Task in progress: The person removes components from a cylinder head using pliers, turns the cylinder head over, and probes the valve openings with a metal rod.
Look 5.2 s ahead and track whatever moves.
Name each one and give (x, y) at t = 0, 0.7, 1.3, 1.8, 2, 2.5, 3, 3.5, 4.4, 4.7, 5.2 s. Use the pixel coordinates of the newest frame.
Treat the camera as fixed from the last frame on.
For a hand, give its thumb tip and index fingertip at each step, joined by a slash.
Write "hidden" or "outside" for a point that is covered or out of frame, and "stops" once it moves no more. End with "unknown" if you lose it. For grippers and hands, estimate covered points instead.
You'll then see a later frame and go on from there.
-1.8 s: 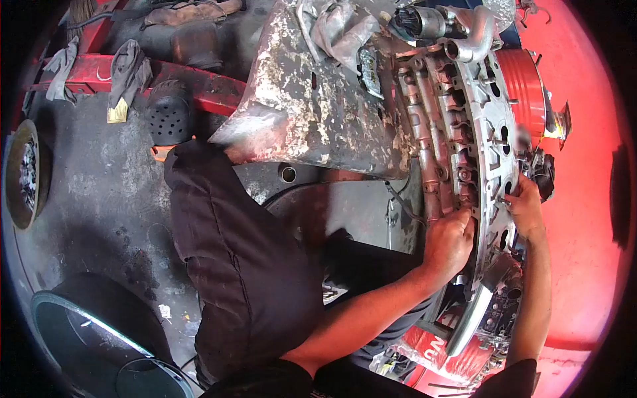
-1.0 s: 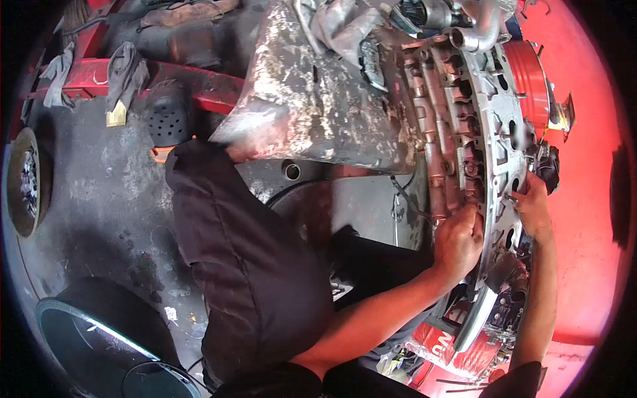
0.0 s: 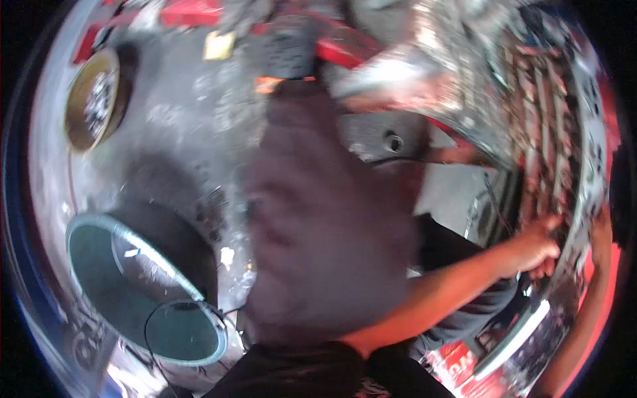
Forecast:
aluminium cylinder head: (565, 164) (562, 192) (552, 159) (557, 166) (574, 178) stops
yellow-handled pliers: (318, 238) (351, 203) (408, 199) (439, 209) (469, 238) (525, 264) (528, 229) (537, 220) (534, 216) (535, 223) (523, 230)
left hand: (551, 255)/(560, 220) (376, 202)/(372, 188) (397, 205)/(390, 197) (445, 210)/(439, 200) (447, 231)/(440, 213) (514, 258)/(510, 246) (523, 233)/(523, 225) (535, 237)/(531, 230) (532, 238)/(533, 230) (535, 245)/(534, 236) (519, 245)/(518, 238)
right hand: (593, 220)/(601, 200) (587, 220)/(589, 199) (583, 214)/(590, 191) (585, 206)/(591, 191) (591, 224)/(594, 208) (586, 219)/(585, 200) stops

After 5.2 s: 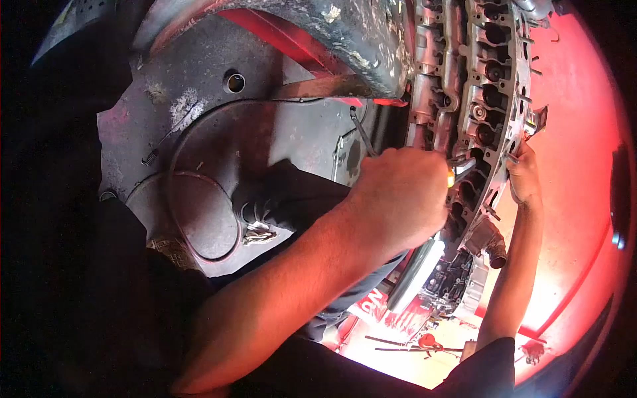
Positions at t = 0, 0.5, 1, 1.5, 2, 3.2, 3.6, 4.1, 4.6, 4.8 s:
aluminium cylinder head: (478, 111) (478, 112) (478, 112) (477, 112) (468, 115) (479, 110) (474, 108) (467, 119) (475, 112) (475, 112)
yellow-handled pliers: (451, 176) (443, 179) (453, 169) (459, 170) (332, 151) (208, 188) (208, 188) (208, 188) (196, 181) (243, 160)
short black rubber hose: hidden (443, 202) (443, 202) (443, 202) (443, 202) (475, 179) (454, 196) (451, 189) stops
left hand: (426, 192)/(422, 181) (461, 182)/(440, 194) (462, 179)/(437, 183) (470, 182)/(448, 188) (324, 169)/(309, 158) (489, 188)/(470, 152) (481, 173)/(474, 159) (336, 121)/(331, 123) (211, 183)/(205, 171) (239, 167)/(224, 163)

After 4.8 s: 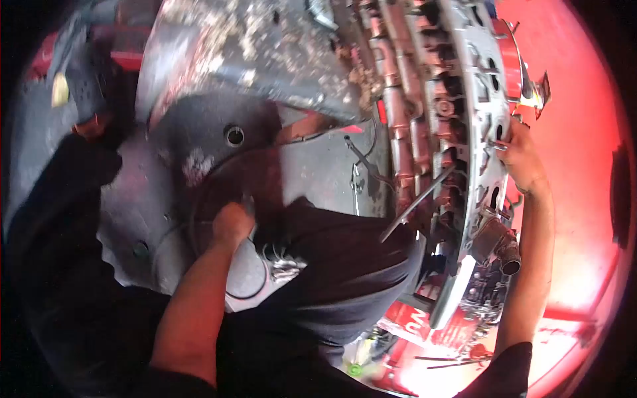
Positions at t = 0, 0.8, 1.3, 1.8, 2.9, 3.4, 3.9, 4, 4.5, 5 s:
yellow-handled pliers: (245, 207) hidden hidden hidden (392, 185) (395, 171) (406, 162) (404, 160) (399, 174) (214, 218)
left hand: (249, 212)/(237, 210) (417, 200)/(414, 187) (412, 192)/(411, 177) (422, 189)/(416, 180) (397, 219)/(391, 213) (413, 196)/(397, 206) (434, 180)/(402, 192) (431, 168)/(403, 200) (435, 161)/(407, 201) (232, 218)/(227, 217)

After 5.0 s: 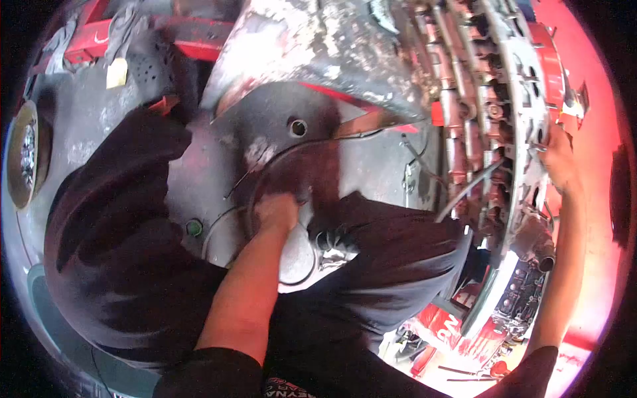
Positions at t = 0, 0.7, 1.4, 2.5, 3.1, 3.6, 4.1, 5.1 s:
aluminium cylinder head: (495, 111) (508, 101) (502, 90) (481, 89) (460, 71) (449, 77) (460, 86) (476, 117)
yellow-handled pliers: (274, 202) (271, 230) stops
short black rubber hose: (468, 187) (488, 208) (481, 211) (463, 246) (439, 234) hidden hidden hidden
left hand: (291, 204)/(286, 203) (507, 179)/(511, 171) (501, 174)/(511, 167) (472, 174)/(476, 184) (456, 171)/(460, 172) (413, 180)/(424, 168) (403, 167)/(418, 156) (410, 164)/(415, 154)
right hand: (537, 149)/(532, 125) (539, 145)/(538, 128) (540, 148)/(541, 130) (539, 149)/(548, 129) (531, 145)/(542, 116) (501, 167)/(517, 140) (493, 164)/(512, 136) (487, 170)/(509, 149)

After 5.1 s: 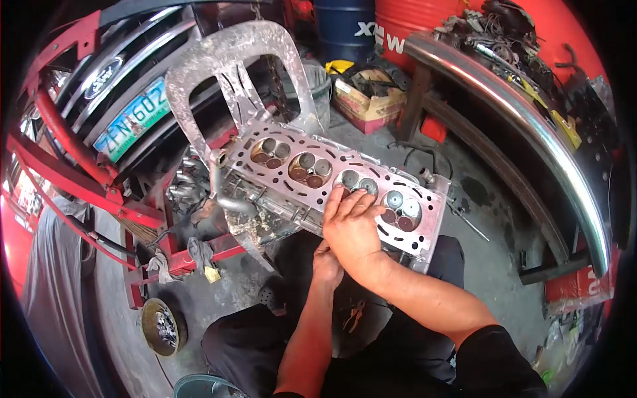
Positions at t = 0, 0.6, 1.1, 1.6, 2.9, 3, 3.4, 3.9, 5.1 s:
aluminium cylinder head: (331, 189) (335, 194) (333, 180) (323, 179) (334, 191) (335, 193) (335, 192) stops
left hand: (340, 240)/(343, 231) (353, 231)/(363, 222) (348, 248)/(362, 242) (367, 257)/(371, 247) (232, 193)/(225, 194) (233, 198)/(227, 199) (232, 201)/(226, 211) (231, 198)/(226, 207) (230, 209)/(213, 205)
right hand: (343, 216)/(345, 188) (343, 216)/(341, 184) (343, 207)/(342, 183) (348, 275)/(346, 239) (447, 167)/(417, 173) (450, 163)/(425, 166) (446, 160)/(418, 168) (444, 159)/(419, 165) (356, 240)/(353, 237)

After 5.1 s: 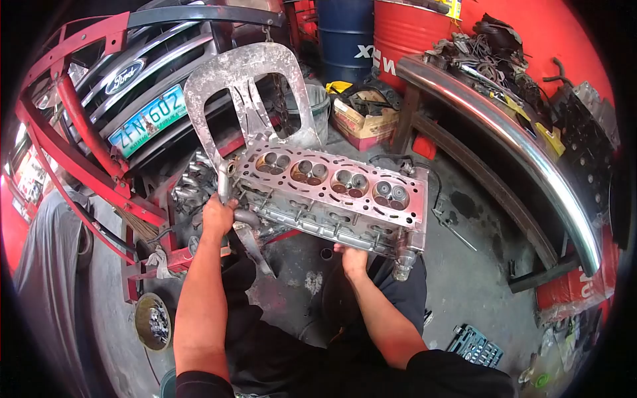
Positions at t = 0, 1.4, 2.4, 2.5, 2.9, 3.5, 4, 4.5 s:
thin metal rod: hidden hidden hidden (307, 292) (308, 293) (308, 284) (283, 267) (272, 270)
small round metal can: (326, 254) (326, 254) (326, 254) (326, 254) (326, 254) (318, 257) (308, 261) (309, 258)
left hand: (235, 202)/(220, 199) (235, 199)/(226, 203) (303, 296)/(300, 297) (307, 304)/(305, 306) (303, 304)/(300, 306) (311, 291)/(311, 291) (282, 276)/(281, 273) (275, 289)/(276, 284)
right hand: (345, 237)/(342, 235) (353, 223)/(342, 217) (355, 242)/(351, 240) (350, 249)/(346, 248) (330, 270)/(334, 272) (326, 269)/(331, 251) (305, 268)/(312, 257) (305, 265)/(312, 245)

